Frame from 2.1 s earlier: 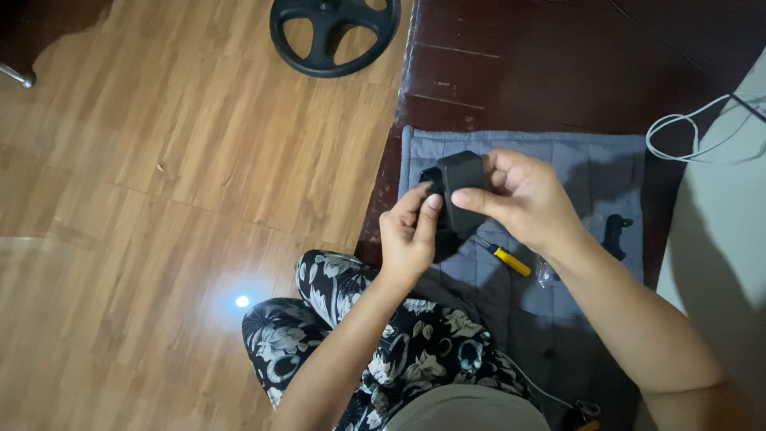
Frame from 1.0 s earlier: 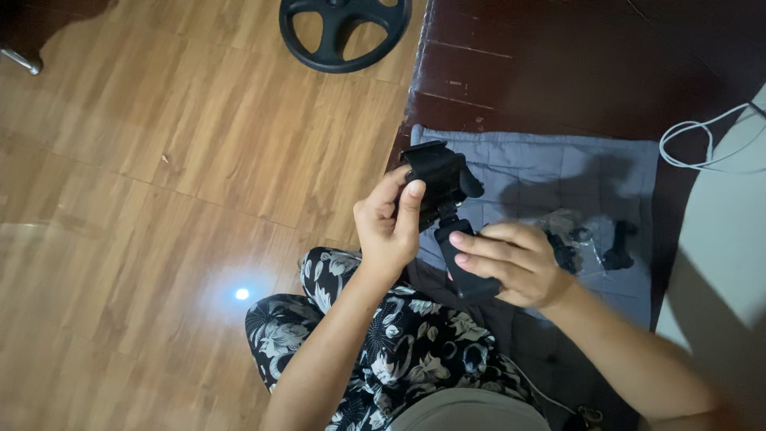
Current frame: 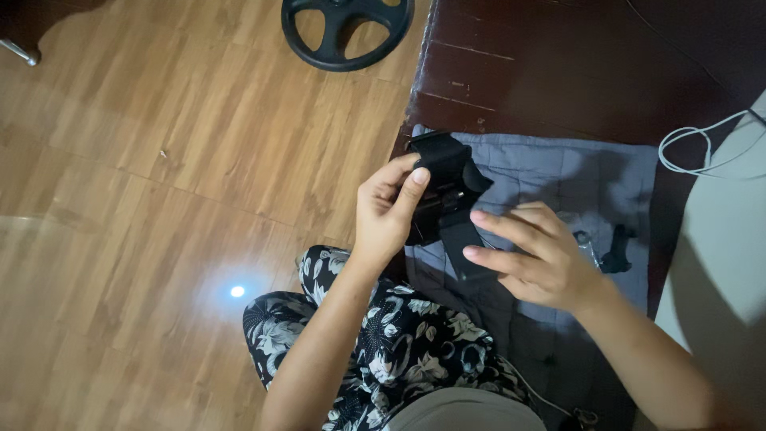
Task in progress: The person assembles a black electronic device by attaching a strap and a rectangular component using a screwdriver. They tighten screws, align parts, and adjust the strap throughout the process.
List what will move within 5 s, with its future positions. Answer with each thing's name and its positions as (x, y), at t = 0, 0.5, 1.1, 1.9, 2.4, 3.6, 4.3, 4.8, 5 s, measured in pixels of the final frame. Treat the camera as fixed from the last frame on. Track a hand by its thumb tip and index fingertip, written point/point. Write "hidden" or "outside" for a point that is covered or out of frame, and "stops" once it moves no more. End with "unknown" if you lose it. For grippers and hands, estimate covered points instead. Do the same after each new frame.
black head strap with phone clamp: (449, 201) (453, 205) (468, 208) (447, 190) (454, 189) (447, 210) (471, 221) (476, 211) (469, 205)
left hand: (423, 175)/(432, 161) (422, 201)/(440, 162) (431, 215)/(461, 191) (432, 182)/(444, 177) (444, 189)/(448, 176) (435, 165)/(434, 171) (439, 221)/(421, 208) (440, 220)/(430, 217) (428, 212)/(427, 215)
right hand: (496, 263)/(473, 250) (496, 259)/(486, 246) (497, 209)/(514, 207) (497, 171)/(482, 178) (479, 190)/(474, 181) (462, 271)/(461, 251) (484, 277)/(485, 262) (483, 267)/(488, 244) (520, 254)/(509, 232)

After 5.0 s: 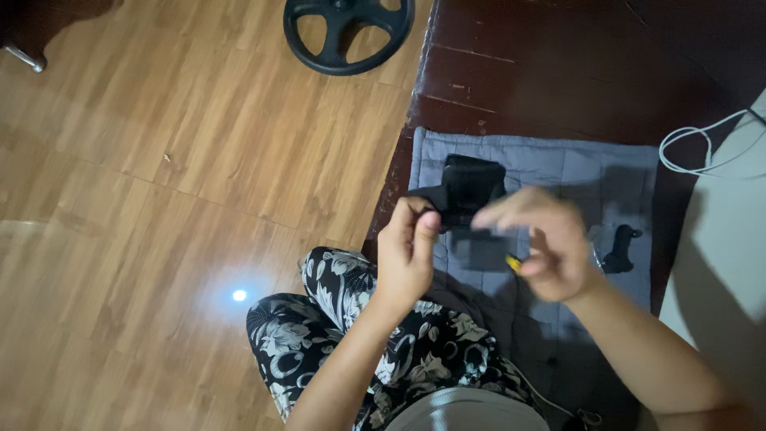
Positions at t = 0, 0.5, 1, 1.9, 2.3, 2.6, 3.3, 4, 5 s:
black head strap with phone clamp: (474, 206) (479, 193) (497, 185) (487, 182) (487, 197) (468, 203) (453, 239) (474, 237) (469, 225)
left hand: (433, 213)/(432, 217) (442, 215)/(444, 223) (427, 216)/(473, 203) (351, 207)/(366, 170) (409, 191)/(392, 201) (453, 204)/(454, 193) (457, 213)/(467, 204) (490, 214)/(463, 193) (448, 216)/(452, 183)
right hand: (528, 254)/(516, 233) (533, 192)/(474, 179) (517, 180)/(520, 142) (590, 153)/(566, 136) (551, 158)/(537, 149) (544, 182)/(515, 172) (478, 229)/(440, 175) (481, 206)/(479, 197) (511, 170)/(491, 111)

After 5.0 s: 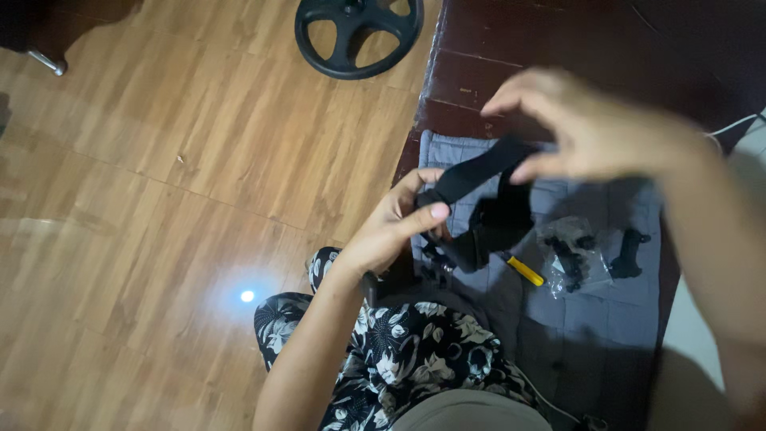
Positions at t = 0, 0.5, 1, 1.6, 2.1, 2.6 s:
black head strap with phone clamp: (467, 221) (446, 234) (467, 216) (461, 197) (458, 206) (463, 196)
left hand: (446, 211)/(452, 180) (430, 188)/(446, 178) (408, 193)/(426, 191) (453, 217)/(463, 211) (437, 185)/(451, 173) (449, 176)/(447, 182)
right hand: (509, 169)/(490, 111) (476, 262)/(455, 239) (488, 174)/(474, 165) (508, 148)/(490, 92) (485, 193)/(463, 151) (489, 207)/(482, 134)

